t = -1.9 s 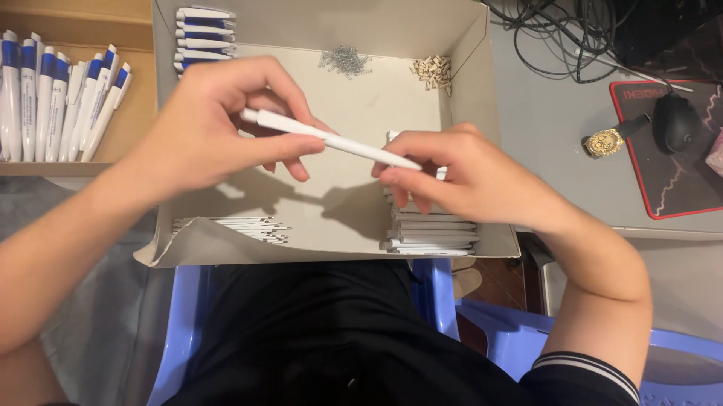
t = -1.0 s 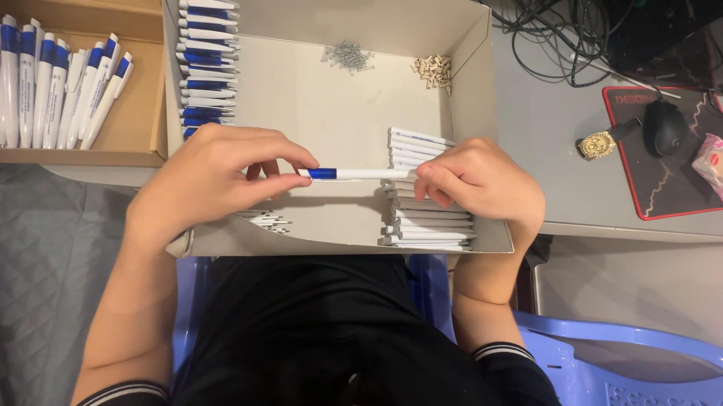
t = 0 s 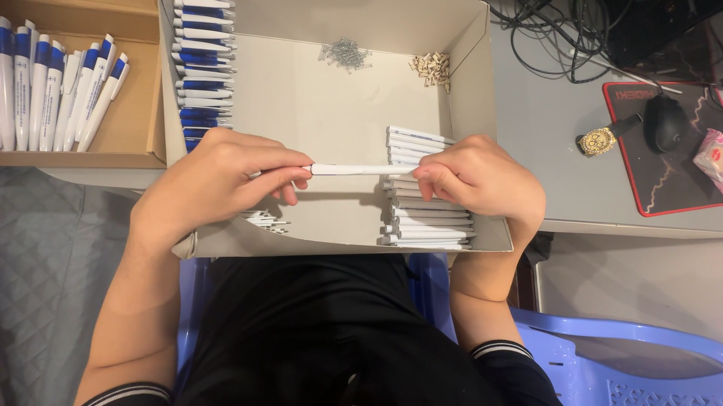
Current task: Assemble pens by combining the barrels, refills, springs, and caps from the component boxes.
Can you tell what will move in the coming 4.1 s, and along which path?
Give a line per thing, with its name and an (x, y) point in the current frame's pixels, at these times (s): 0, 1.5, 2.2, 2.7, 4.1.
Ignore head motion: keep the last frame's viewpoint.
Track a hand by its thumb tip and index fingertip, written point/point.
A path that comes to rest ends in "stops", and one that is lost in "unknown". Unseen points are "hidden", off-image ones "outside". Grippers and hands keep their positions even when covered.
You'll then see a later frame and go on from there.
left hand: (294, 172)/(307, 180) (302, 168)/(299, 196) (295, 168)/(290, 200) (295, 168)/(285, 198) (308, 182)/(305, 173)
right hand: (429, 164)/(433, 197) (426, 164)/(427, 194) (415, 169)/(418, 190) (415, 172)/(401, 171) (420, 166)/(425, 192)

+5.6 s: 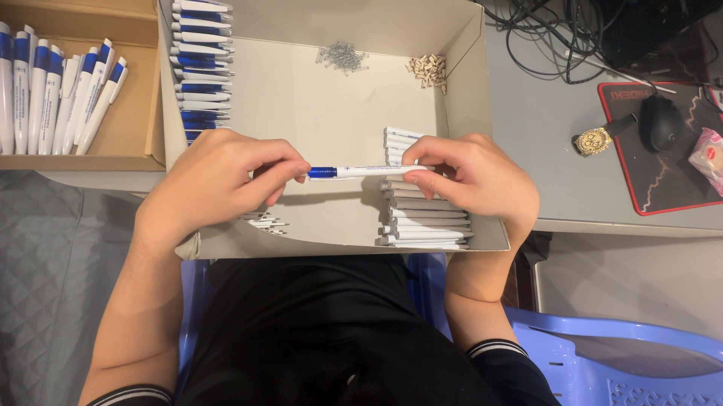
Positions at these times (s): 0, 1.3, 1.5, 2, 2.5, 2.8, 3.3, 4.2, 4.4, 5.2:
left hand: (298, 164)/(298, 185) (309, 183)/(318, 173) (309, 182)/(316, 179) (307, 177)/(296, 202) (290, 163)/(298, 191) (298, 168)/(320, 168) (308, 180)/(317, 167) (306, 172)/(312, 179) (306, 172)/(307, 185) (301, 163)/(292, 203)
right hand: (409, 175)/(412, 172) (419, 163)/(419, 187) (420, 162)/(416, 182) (412, 172)/(412, 174) (415, 176)/(408, 167) (433, 161)/(427, 173) (428, 158)/(438, 192) (427, 160)/(424, 184) (428, 159)/(421, 181) (413, 174)/(424, 175)

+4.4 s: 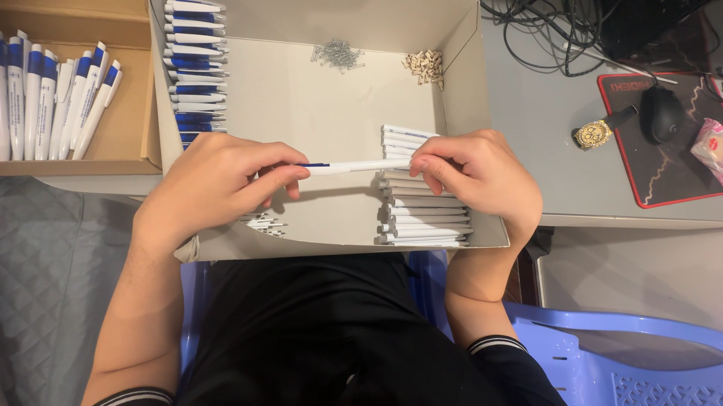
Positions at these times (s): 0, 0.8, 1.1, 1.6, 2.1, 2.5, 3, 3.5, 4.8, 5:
blue and white pen cap with clip: (315, 168) (315, 171) (317, 168) (313, 164) (314, 167) (319, 170) (316, 166) (317, 167) (268, 108) (253, 98)
white pen barrel: (374, 165) (375, 168) (374, 165) (376, 162) (376, 165) (378, 168) (377, 169) (373, 172) (383, 150) (385, 147)
left hand: (300, 171)/(302, 184) (295, 162)/(287, 203) (300, 168)/(306, 184) (302, 175)/(311, 160) (301, 174)/(307, 166) (299, 171)/(304, 176) (300, 168)/(305, 172) (299, 169)/(310, 171) (249, 108)/(269, 108) (235, 99)/(250, 93)
right hand: (424, 156)/(417, 178) (409, 171)/(420, 172) (413, 162)/(420, 172) (424, 150)/(430, 181) (416, 158)/(423, 181) (409, 167)/(425, 172) (407, 175)/(418, 172) (406, 176)/(389, 169) (410, 168)/(407, 167) (411, 167)/(407, 166)

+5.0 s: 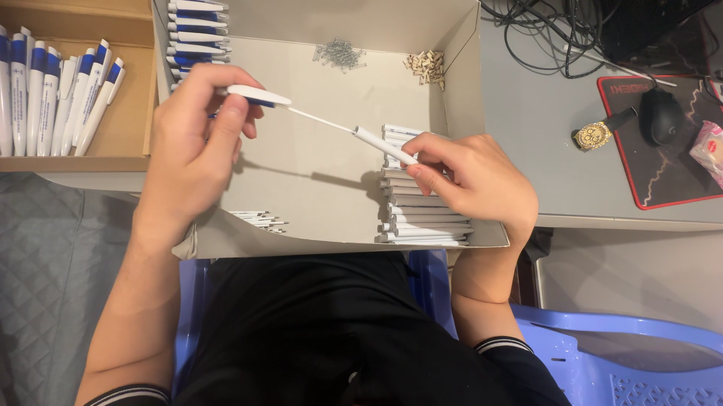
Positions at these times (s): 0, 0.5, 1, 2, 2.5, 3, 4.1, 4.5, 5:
blue and white pen cap with clip: (256, 96) (236, 82) (221, 75) (126, 74) (152, 80) (255, 105) (265, 103) hidden hidden
white pen barrel: (386, 147) (393, 134) (395, 130) (410, 221) (414, 228) hidden hidden hidden hidden
thin white ink refill: (323, 121) (318, 103) (311, 91) (236, 77) (263, 88) (329, 126) (348, 138) (355, 156) (355, 157)
small metal spring: hidden (355, 112) (349, 98) (287, 78) (313, 92) (353, 133) (370, 137) (373, 155) (373, 156)
left hand: (238, 98)/(254, 92) (221, 84)/(235, 82) (205, 78)/(217, 75) (111, 78)/(113, 69) (135, 82)/(142, 72) (234, 110)/(248, 99) (246, 110)/(251, 97) (154, 67)/(157, 86) (143, 94)/(168, 107)
right hand: (413, 166)/(408, 166) (422, 162)/(416, 165) (424, 161)/(413, 157) (445, 215)/(438, 213) (443, 231)/(451, 219) (365, 142)/(344, 110) (389, 133)/(385, 137) (395, 149)/(392, 155) (393, 151)/(389, 155)

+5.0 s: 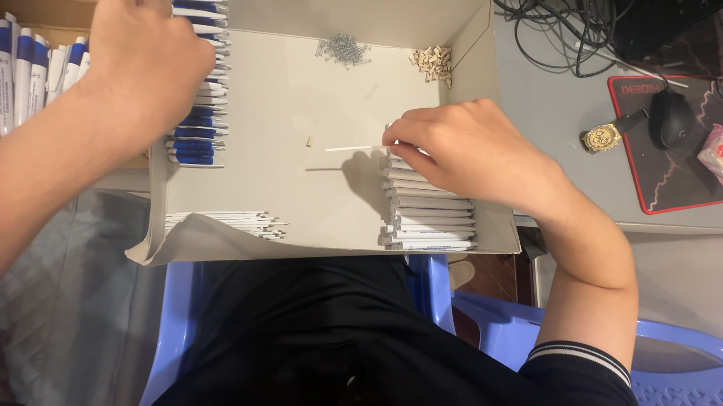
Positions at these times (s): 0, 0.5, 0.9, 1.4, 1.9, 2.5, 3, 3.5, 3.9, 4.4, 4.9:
thin white ink refill: (361, 148) (355, 147) (354, 164) (296, 186) (245, 215) (242, 214) hidden hidden hidden hidden hidden
small metal spring: (380, 147) (374, 146) (369, 162) hidden hidden hidden hidden hidden hidden hidden hidden
white pen with blue top: (93, 95) (93, 95) (93, 95) (93, 95) (93, 95) (93, 95) (93, 95) (93, 95) (94, 98) (75, 61) (130, 75)
left hand: (141, 77)/(166, 91) (262, 116)/(252, 96) (343, 175)/(325, 164) (263, 175)/(244, 189) (202, 194)/(218, 219) (222, 200)/(222, 222) (172, 112)/(178, 117) (102, 74)/(80, 72) (115, 98)/(86, 98) (96, 72)/(80, 64) (79, 106)/(33, 48)
right hand: (401, 142)/(396, 146) (394, 143)/(390, 147) (382, 156)/(383, 158) (377, 109)/(379, 113) (375, 28)/(364, 36) (394, 50)/(359, 21) (343, 71)/(345, 71) (330, 131)/(329, 144) (335, 123)/(331, 136) (386, 67)/(388, 68) (460, 36)/(454, 42)

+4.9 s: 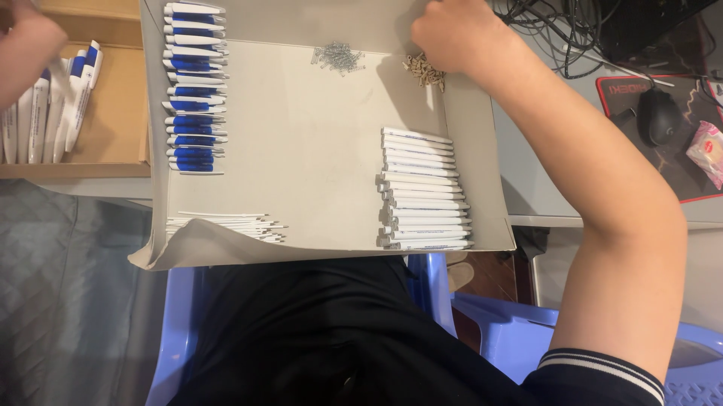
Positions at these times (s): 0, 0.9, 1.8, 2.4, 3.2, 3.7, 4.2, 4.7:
white pen with blue top: (122, 86) (254, 114) (345, 147) (344, 147) (347, 155) stops
left hand: (76, 119)/(30, 63) (265, 139)/(263, 130) (281, 170)/(296, 150) (288, 158)/(300, 147) (305, 182)/(312, 149) (301, 170)/(301, 157) (300, 169)/(306, 159) (300, 170)/(311, 162)
right hand: (450, 42)/(444, 48) (364, 167)/(349, 118) (415, 146)/(423, 169) (408, 150)/(416, 167) (409, 140)/(423, 175) (409, 144)/(427, 181) (409, 147)/(431, 179) (413, 144)/(436, 176)

